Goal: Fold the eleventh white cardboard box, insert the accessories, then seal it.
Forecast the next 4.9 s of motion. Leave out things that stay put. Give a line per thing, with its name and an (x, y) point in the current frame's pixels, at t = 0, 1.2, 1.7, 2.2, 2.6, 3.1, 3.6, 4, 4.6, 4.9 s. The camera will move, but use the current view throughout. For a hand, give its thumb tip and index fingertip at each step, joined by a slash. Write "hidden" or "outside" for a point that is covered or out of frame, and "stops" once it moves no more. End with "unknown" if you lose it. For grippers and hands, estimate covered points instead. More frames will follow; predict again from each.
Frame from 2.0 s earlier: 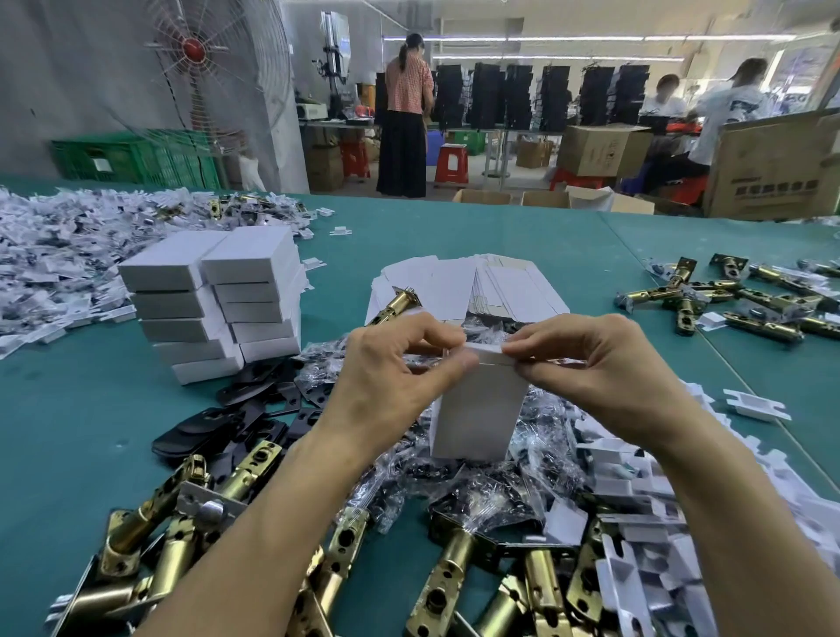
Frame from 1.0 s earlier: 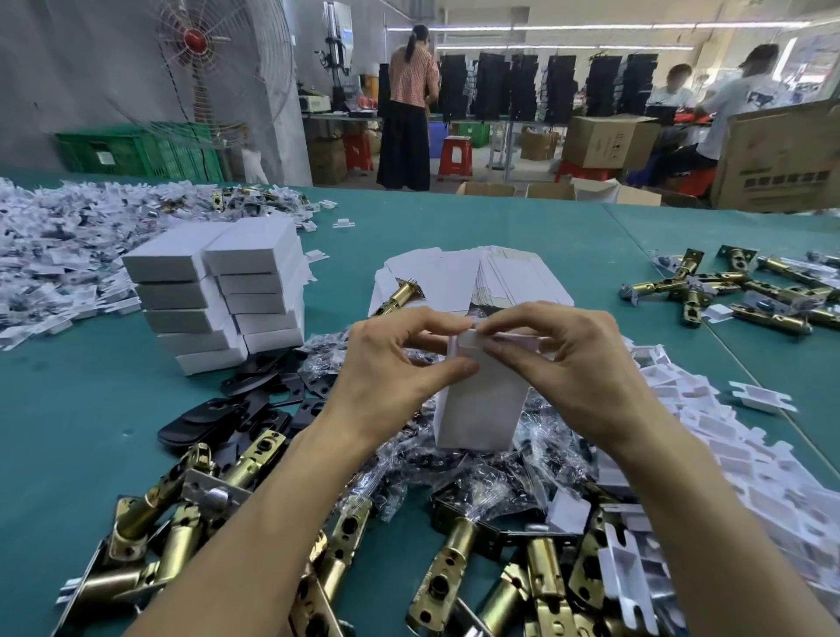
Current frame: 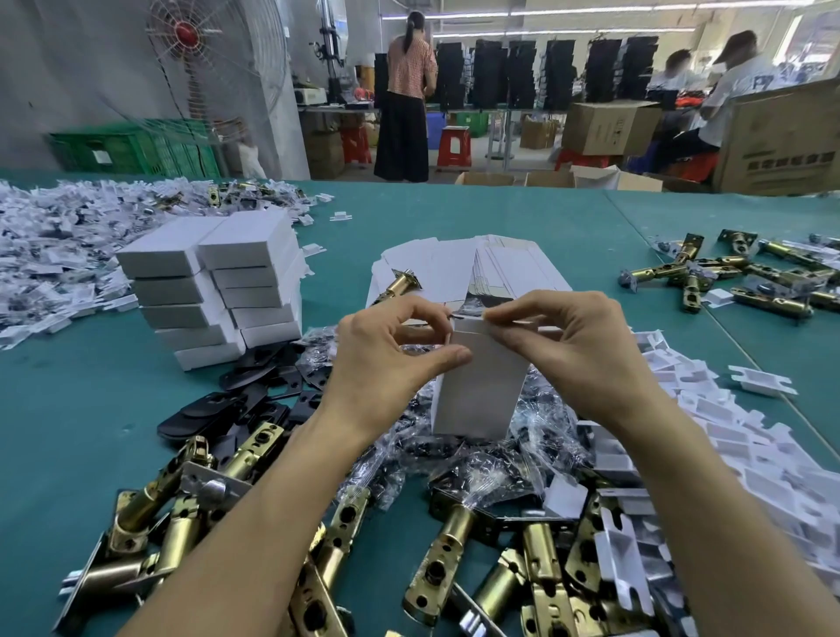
white cardboard box (eleventh): (478, 380) (473, 380) (473, 380) (474, 379) (482, 292) (443, 301) (226, 178) (183, 219) (176, 216) (171, 217)
left hand: (468, 356)/(453, 330) (456, 358)/(442, 316) (461, 351)/(471, 314) (471, 352)/(471, 326) (465, 304)/(433, 272) (406, 273)/(392, 292) (202, 182)/(184, 191) (151, 195)/(119, 215) (199, 231)/(145, 209) (324, 233)/(320, 227)
right hand: (491, 327)/(481, 314) (497, 345)/(491, 314) (499, 346)/(490, 316) (496, 354)/(491, 326) (525, 288)/(532, 252) (493, 294)/(494, 269) (463, 326)/(457, 302) (459, 333)/(449, 317) (461, 336)/(448, 324) (461, 338)/(449, 329)

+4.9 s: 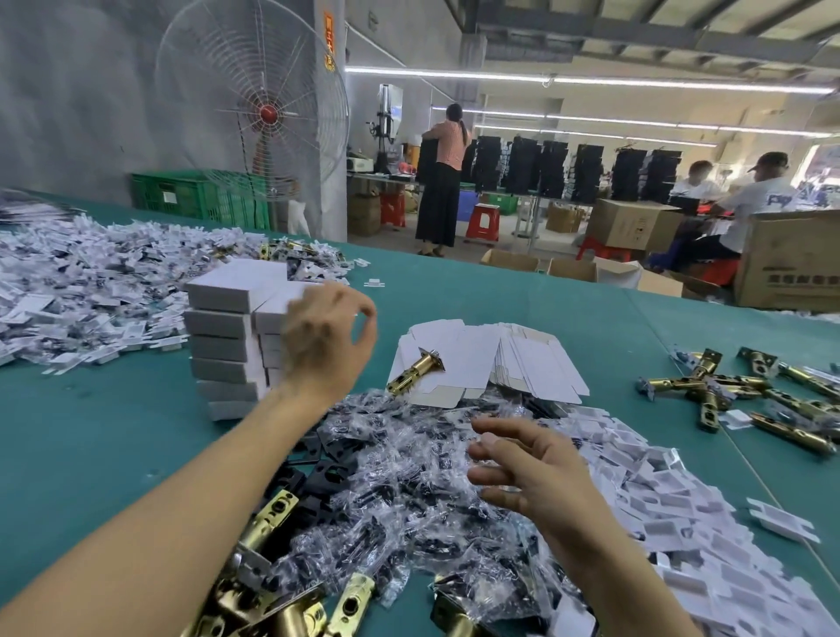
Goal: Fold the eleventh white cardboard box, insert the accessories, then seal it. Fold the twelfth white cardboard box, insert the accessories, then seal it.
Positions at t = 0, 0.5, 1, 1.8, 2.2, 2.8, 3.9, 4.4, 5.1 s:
white cardboard box (twelfth): hidden hidden hidden (460, 358) (589, 403) (502, 401) (520, 435) (513, 441) (491, 416)
left hand: (367, 316)/(365, 311) (478, 394)/(450, 383) (475, 371)/(463, 378) (458, 375)/(465, 376) (566, 425)/(547, 422) (550, 434)/(466, 338) (548, 494)/(530, 369) (534, 489)/(536, 369) (521, 437)/(481, 398)
right hand: (482, 437)/(471, 426) (480, 445)/(471, 436) (487, 442)/(478, 433) (492, 444)/(483, 435) (573, 390)/(537, 408) (499, 466)/(486, 476) (549, 383)/(545, 399) (553, 406)/(581, 386) (488, 424)/(470, 417)

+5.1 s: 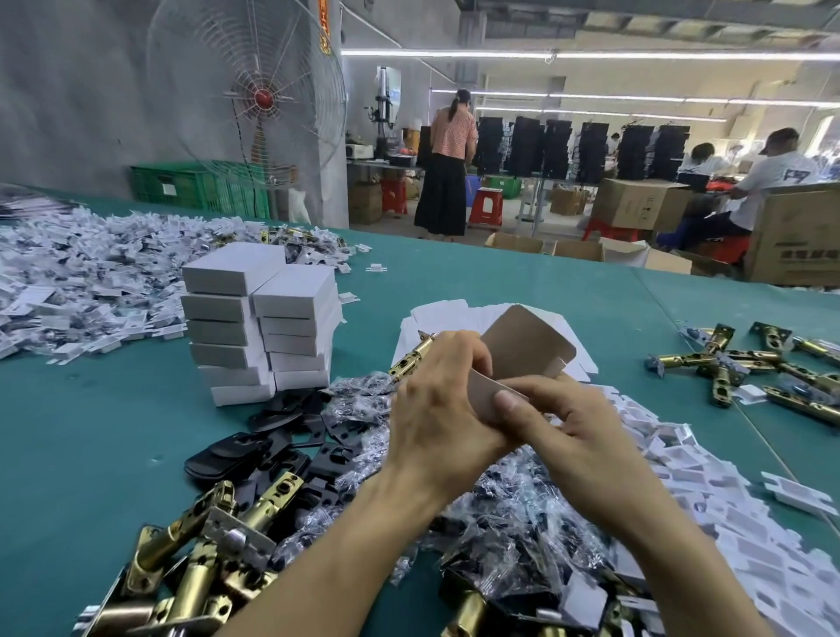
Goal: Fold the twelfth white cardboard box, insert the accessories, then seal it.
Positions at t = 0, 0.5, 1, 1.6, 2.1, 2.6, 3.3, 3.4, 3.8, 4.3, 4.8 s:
white cardboard box (twelfth): (496, 391) (493, 422) (490, 423) (502, 420) (499, 420) (500, 422) (512, 432) (512, 434) (478, 411) (470, 436) (519, 342)
left hand: (528, 412)/(485, 373) (538, 452)/(506, 366) (533, 452)/(501, 332) (535, 466)/(511, 380) (532, 456)/(507, 362) (534, 458)/(520, 345) (534, 475)/(523, 359) (534, 479)/(525, 362) (543, 403)/(482, 321) (525, 422)/(491, 380) (505, 346)/(474, 347)
right hand: (493, 399)/(474, 392) (539, 364)/(518, 372) (509, 369)/(496, 366) (512, 398)/(520, 374) (519, 399)/(507, 382) (526, 406)/(512, 389) (520, 410)/(524, 403) (521, 417)/(522, 408) (507, 392)/(507, 351) (492, 411)/(490, 394) (578, 353)/(602, 323)

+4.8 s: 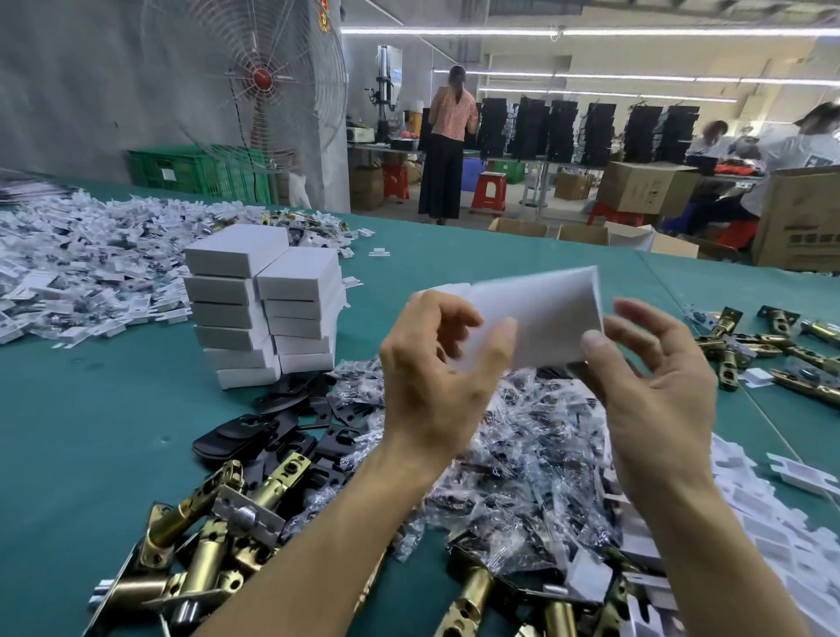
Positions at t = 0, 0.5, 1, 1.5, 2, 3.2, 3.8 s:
white cardboard box (twelfth): (528, 322) (454, 312) (471, 329) (488, 340) (499, 352) (433, 294) (418, 269)
left hand: (515, 325)/(482, 326) (463, 295)/(484, 315) (498, 298)/(522, 313) (489, 321)/(508, 322) (514, 350)/(512, 343) (461, 311)/(438, 303) (451, 296)/(427, 278)
right hand: (587, 333)/(613, 302) (467, 403)/(475, 335) (467, 367)/(485, 291) (523, 350)/(527, 321) (538, 356)/(524, 338) (367, 592)/(326, 534) (479, 528)/(465, 478)

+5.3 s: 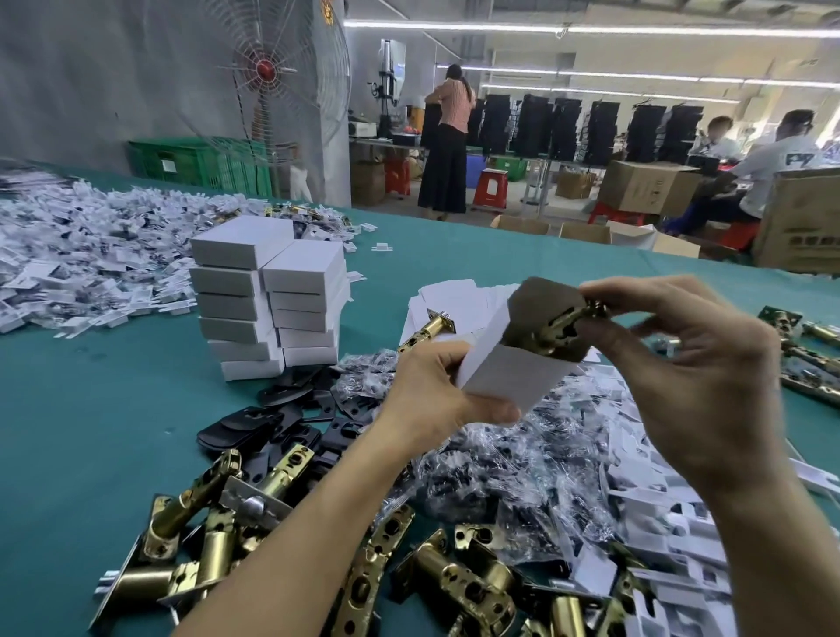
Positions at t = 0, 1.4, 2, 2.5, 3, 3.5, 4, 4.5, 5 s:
white cardboard box (twelfth): (520, 355) (426, 288) (514, 350) (521, 347) (521, 355) (529, 370) (421, 278) (400, 259) (401, 240)
white plastic insert: hidden hidden (608, 279) (574, 295) hidden hidden hidden hidden hidden
left hand: (519, 415)/(505, 371) (486, 325)/(473, 295) (523, 416)/(512, 388) (539, 414)/(524, 389) (530, 417)/(521, 391) (522, 422)/(517, 393) (456, 329)/(431, 310) (437, 308)/(412, 289) (444, 293)/(421, 281)
right hand: (579, 327)/(582, 287) (619, 495)/(613, 450) (601, 295)/(646, 214) (563, 317)/(568, 297) (540, 334)/(546, 350) (525, 390)/(528, 365) (464, 388)/(460, 394) (351, 415)/(346, 395) (384, 385)/(379, 400)

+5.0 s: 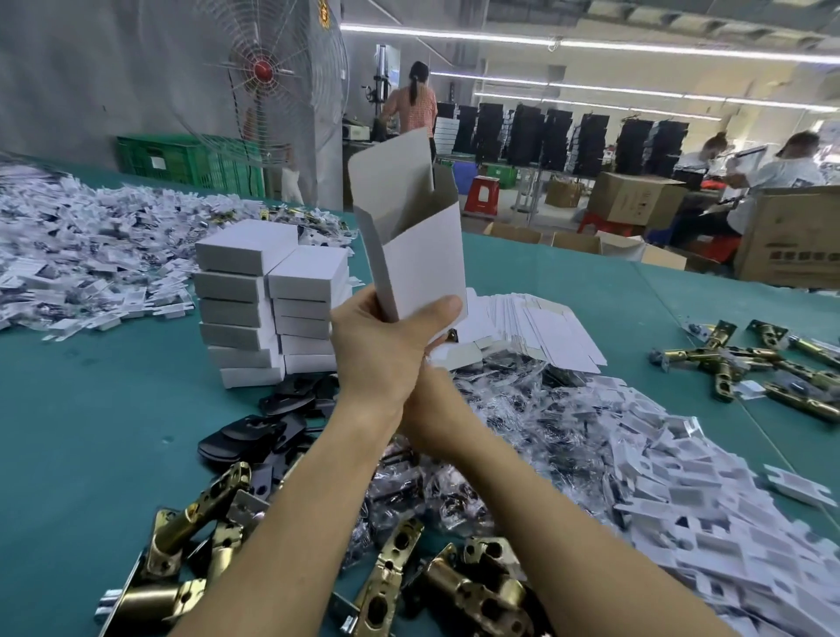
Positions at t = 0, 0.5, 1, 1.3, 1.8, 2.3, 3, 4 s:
white cardboard box (twelfth): (416, 252) (494, 319) (512, 355) (516, 354) (457, 305) (479, 331) (528, 365) (541, 372)
black strike plate: hidden (633, 285) (548, 343) (536, 356) hidden hidden hidden hidden
small clear bag of screws: hidden hidden hidden hidden hidden (542, 383) (547, 335) hidden
left hand: (457, 306)/(436, 293) (507, 369)/(486, 345) (522, 396)/(514, 370) (528, 400)/(514, 382) (495, 361)/(471, 339) (501, 393)/(483, 361) (539, 432)/(528, 395) (541, 439)/(529, 393)
right hand: (391, 396)/(386, 411) (642, 289)/(670, 251) (557, 343)/(536, 329) (546, 344)/(517, 338) (526, 401)/(518, 385) (552, 379)/(531, 374) (563, 328)/(569, 327) (568, 343)/(564, 365)

